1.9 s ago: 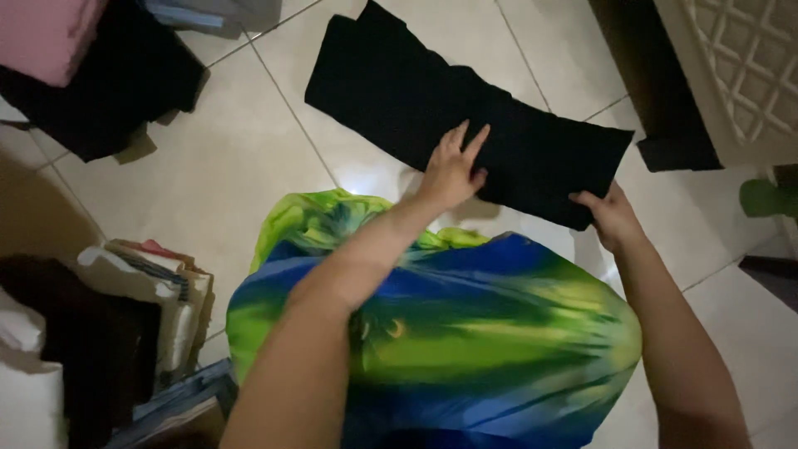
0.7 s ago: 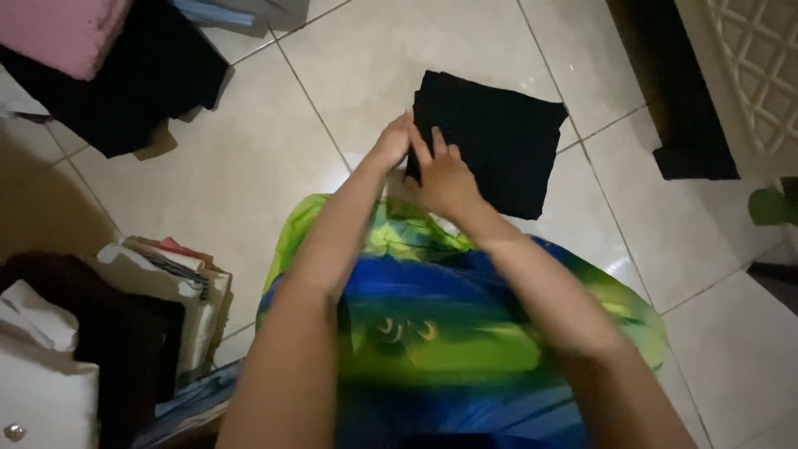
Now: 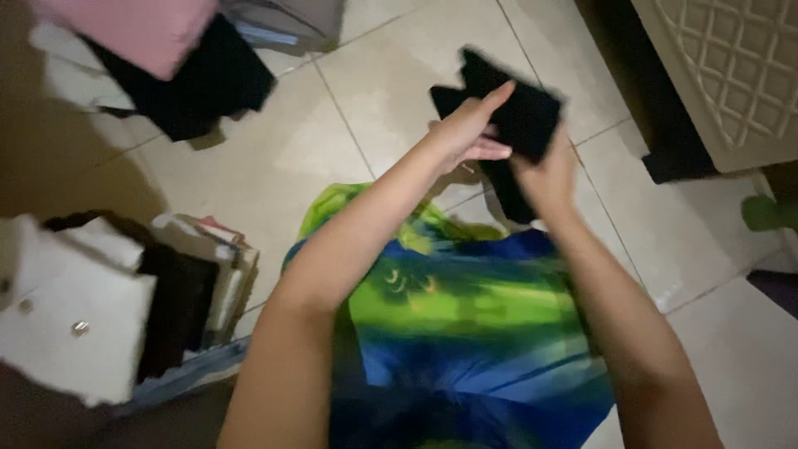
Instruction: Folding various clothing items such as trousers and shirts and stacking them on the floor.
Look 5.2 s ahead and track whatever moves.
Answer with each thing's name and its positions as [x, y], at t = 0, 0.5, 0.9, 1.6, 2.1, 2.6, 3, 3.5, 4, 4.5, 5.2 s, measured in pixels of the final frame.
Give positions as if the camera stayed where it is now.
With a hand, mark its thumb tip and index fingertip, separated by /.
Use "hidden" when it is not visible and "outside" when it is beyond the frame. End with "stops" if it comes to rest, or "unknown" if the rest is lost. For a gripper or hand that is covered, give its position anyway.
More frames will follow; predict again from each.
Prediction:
black trousers: [511, 125] [427, 270] [340, 350] [167, 443] [179, 444] outside stops
left hand: [498, 92]/[490, 108] [345, 380]/[354, 301] [294, 444]/[281, 431] outside outside outside [335, 324]/[326, 302] [403, 184]/[392, 170] [359, 122]/[358, 122] [196, 115]/[195, 154] [185, 46]/[168, 94]
right hand: [507, 155]/[540, 113] [464, 240]/[437, 221] [348, 339]/[353, 304] outside outside outside [392, 290]/[395, 272] [407, 236]/[415, 180] [410, 232]/[419, 181] [412, 235]/[419, 184] [413, 239]/[421, 188]

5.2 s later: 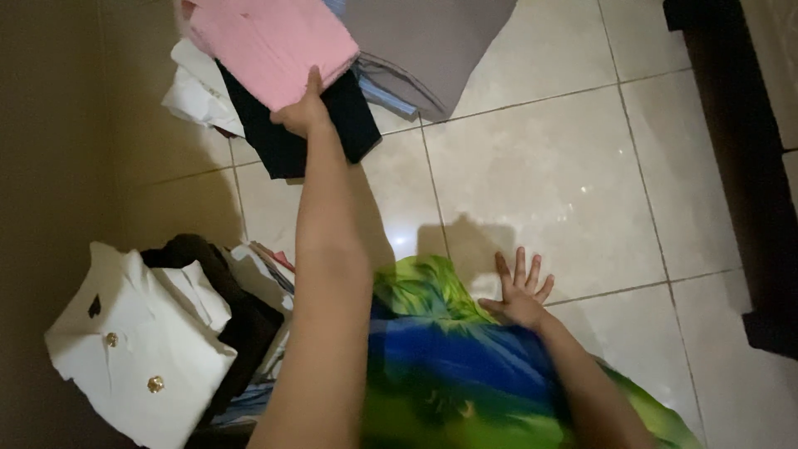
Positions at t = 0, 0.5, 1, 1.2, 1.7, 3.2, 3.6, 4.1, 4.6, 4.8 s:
fuzzy pink garment: [274, 44] [268, 32] outside outside outside outside outside outside outside outside
left hand: [313, 68]/[281, 107] [231, 14]/[213, 8] outside/[310, 402] outside/[303, 429] outside outside/[345, 424] outside/[323, 436] outside outside outside
right hand: [478, 306]/[499, 254] [478, 309]/[501, 256] outside/[530, 401] outside/[540, 409] outside [527, 448]/[554, 398] [556, 404]/[552, 396] outside outside outside

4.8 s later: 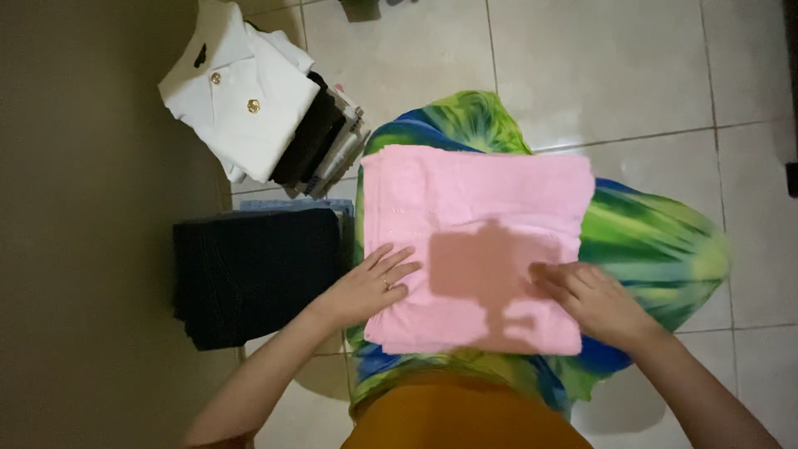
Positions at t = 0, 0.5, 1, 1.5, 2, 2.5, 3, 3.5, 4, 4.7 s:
fuzzy pink garment: [474, 252] [491, 213] [491, 210] [493, 204] [493, 205] [521, 82] [429, 14] [248, 63] [256, 72] [242, 61]
left hand: [390, 295]/[400, 287] [400, 239]/[405, 222] [400, 209]/[382, 192] [403, 209]/[400, 187] [383, 195]/[386, 150] [347, 54]/[408, 44] [367, 13]/outside [189, 47]/[186, 49] [198, 58]/[159, 44] [192, 35]/[147, 14]
right hand: [569, 305]/[537, 280] [578, 263]/[565, 238] [575, 234]/[622, 192] [573, 205]/[576, 181] [591, 212]/[577, 188] [616, 126]/[595, 113] [510, 83]/[504, 67] [301, 108]/[320, 81] [308, 115]/[332, 81] [295, 103]/[333, 75]

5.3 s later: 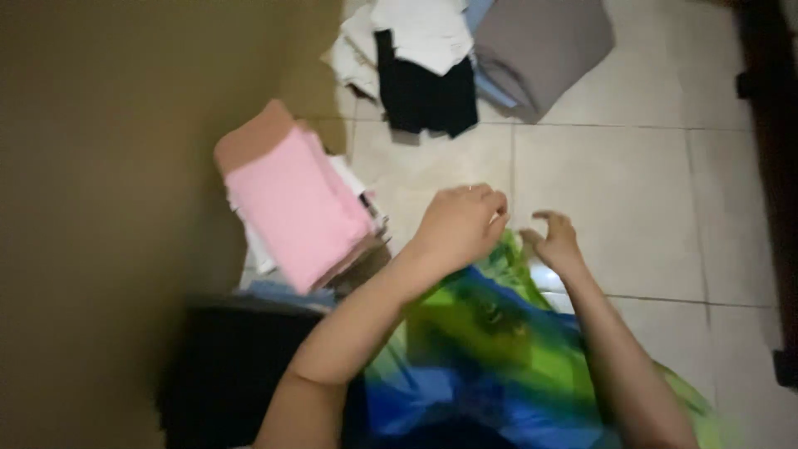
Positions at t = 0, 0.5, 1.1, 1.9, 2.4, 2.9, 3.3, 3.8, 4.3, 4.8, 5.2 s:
white sleeveless top: [424, 31] [424, 31] [424, 31] [424, 31] [428, 25] [390, 8] [417, 25] [481, 80] outside outside outside
small dark brown garment: hidden hidden hidden hidden hidden hidden [471, 108] [527, 243] stops
left hand: [500, 219]/[494, 215] [517, 195]/[512, 197] [531, 114]/[517, 105] [444, 94]/[434, 46] [445, 83]/[438, 49] [391, 15]/[381, 9] outside [456, 3]/[452, 12] [711, 326]/[714, 319] [561, 338]/[564, 329] [441, 290]/[441, 294]
right hand: [521, 234]/[534, 217] [516, 267]/[541, 236] [517, 265]/[540, 236] [516, 267]/[540, 234] [517, 272]/[542, 237] [516, 279]/[540, 245] [514, 290]/[537, 258] [571, 297]/[571, 275] [739, 397]/outside outside outside

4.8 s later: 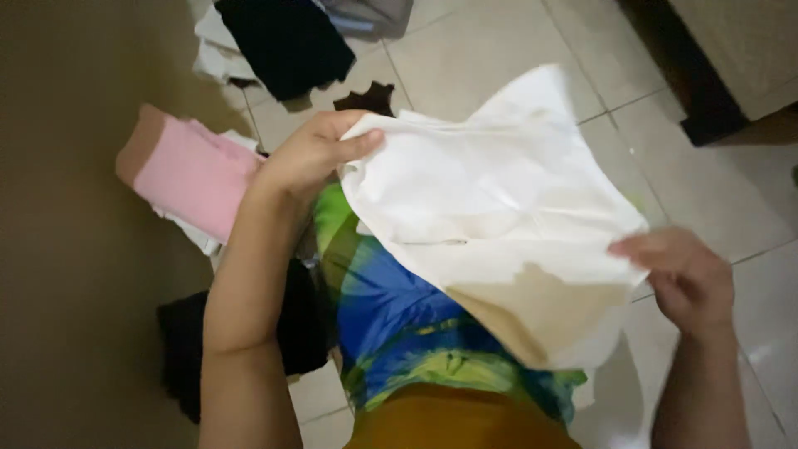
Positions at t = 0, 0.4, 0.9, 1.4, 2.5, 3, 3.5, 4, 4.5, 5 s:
white sleeveless top: [499, 212] [455, 228] [422, 224] [504, 207] [490, 199] [504, 205] [510, 214] [474, 219] [449, 235] [442, 184]
left hand: [385, 145]/[397, 142] [319, 179]/[327, 186] [279, 239]/[285, 232] [310, 202]/[311, 191] [458, 272]/[471, 249] [410, 219]/[387, 203] [417, 211]/[410, 193] [326, 221]/[312, 189] [336, 204]/[327, 188] [305, 172]/[296, 140]
right hand: [637, 263]/[631, 261] [520, 311]/[502, 289] [543, 186]/[586, 153] [695, 279]/[736, 263] [534, 250]/[524, 231] [634, 237]/[649, 231] [613, 255]/[607, 244] [657, 321]/[646, 294] [519, 174]/[523, 133] [579, 123]/[578, 115]

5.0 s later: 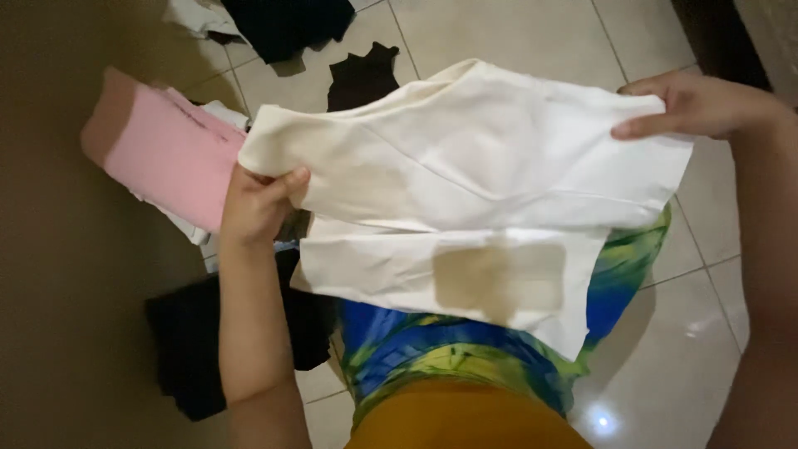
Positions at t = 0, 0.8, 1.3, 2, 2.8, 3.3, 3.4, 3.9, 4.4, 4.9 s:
white sleeveless top: [461, 200] [488, 110] [549, 211] [497, 240] [499, 235] [500, 228] [497, 228] [488, 226] [490, 232] [496, 237]
left hand: [307, 172]/[297, 134] [240, 27]/outside [270, 265]/[314, 275] [400, 274]/[407, 258] [440, 251]/[437, 232] [427, 247]/[428, 232] [427, 247]/[427, 233] [417, 245]/[423, 233] [406, 243]/[410, 230] [407, 242]/[410, 232]
right hand: [614, 138]/[612, 126] [754, 87]/[756, 79] unknown

